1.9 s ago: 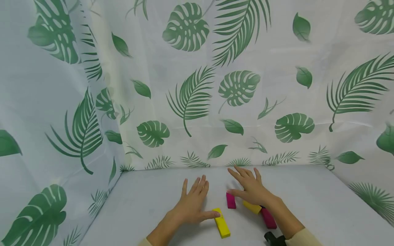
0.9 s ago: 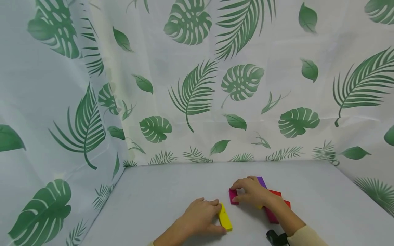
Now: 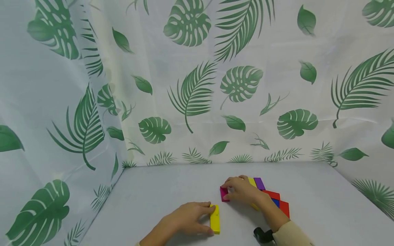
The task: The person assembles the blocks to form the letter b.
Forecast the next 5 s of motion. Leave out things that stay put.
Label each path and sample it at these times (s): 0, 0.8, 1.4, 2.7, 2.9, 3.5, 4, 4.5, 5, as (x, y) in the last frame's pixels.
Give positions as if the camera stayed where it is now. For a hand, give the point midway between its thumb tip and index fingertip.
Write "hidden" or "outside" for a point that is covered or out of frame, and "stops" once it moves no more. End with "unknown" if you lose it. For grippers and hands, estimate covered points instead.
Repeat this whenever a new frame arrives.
yellow block: (215, 219) (209, 219) (208, 218) (207, 219) (207, 221) (207, 225) (206, 229) stops
magenta block: (224, 194) (210, 193) (208, 194) (206, 198) (206, 199) (205, 202) (205, 205) stops
left hand: (222, 219) (216, 218) (215, 219) (214, 220) (214, 222) (213, 226) (212, 230) stops
right hand: (229, 193) (215, 191) (214, 192) (214, 197) (213, 198) (213, 201) (212, 204) (212, 204) (217, 194)

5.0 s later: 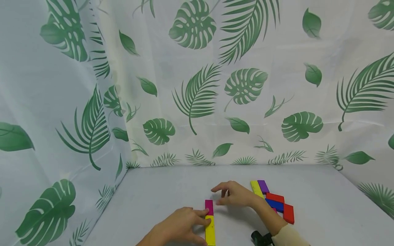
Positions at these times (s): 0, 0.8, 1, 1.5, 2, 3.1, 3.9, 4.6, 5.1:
lemon-yellow block: (257, 189) (257, 189) (257, 189) (257, 189) (255, 188) (242, 185) (223, 183) (217, 185) (215, 186)
right hand: (221, 196) (249, 184) (254, 184) (259, 189) (259, 190) (247, 187) (228, 184) (223, 183) (220, 184)

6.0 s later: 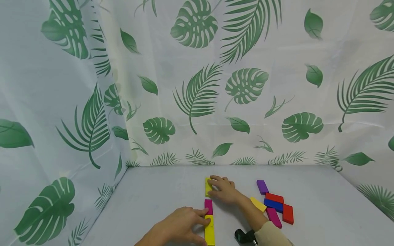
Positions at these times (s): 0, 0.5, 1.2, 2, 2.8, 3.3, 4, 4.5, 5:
right hand: (214, 186) (214, 187) (213, 190) (213, 190) (221, 187) (243, 188) (260, 203) (262, 206) (257, 202)

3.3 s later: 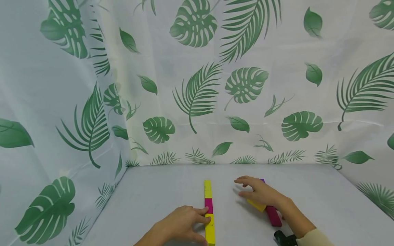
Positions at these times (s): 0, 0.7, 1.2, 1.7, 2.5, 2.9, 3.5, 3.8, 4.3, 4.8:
golden-yellow block: (257, 204) (257, 204) (256, 204) (252, 199) (245, 196) (238, 190) (230, 183) (223, 181) (217, 177) (214, 176)
right hand: (243, 187) (260, 202) (262, 205) (257, 201) (250, 197) (244, 193) (235, 184) (230, 180) (223, 177) (221, 175)

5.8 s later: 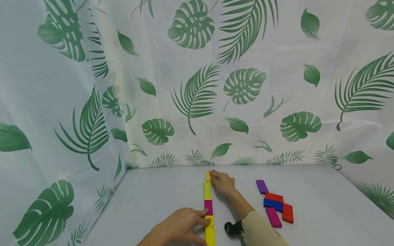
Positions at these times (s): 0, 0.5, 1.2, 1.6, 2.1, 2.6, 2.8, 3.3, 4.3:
right hand: (217, 175) (215, 175) (214, 175) (214, 175) (215, 174) (217, 178) (218, 181) (218, 185) (244, 192)

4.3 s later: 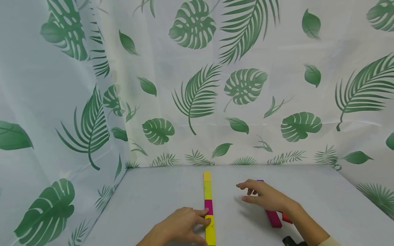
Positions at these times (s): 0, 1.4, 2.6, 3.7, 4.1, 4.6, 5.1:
magenta block: (273, 219) (273, 218) (250, 213) (239, 206) (235, 204) (223, 200) (222, 200)
right hand: (244, 192) (278, 214) (258, 213) (243, 208) (241, 206) (227, 200) (227, 200)

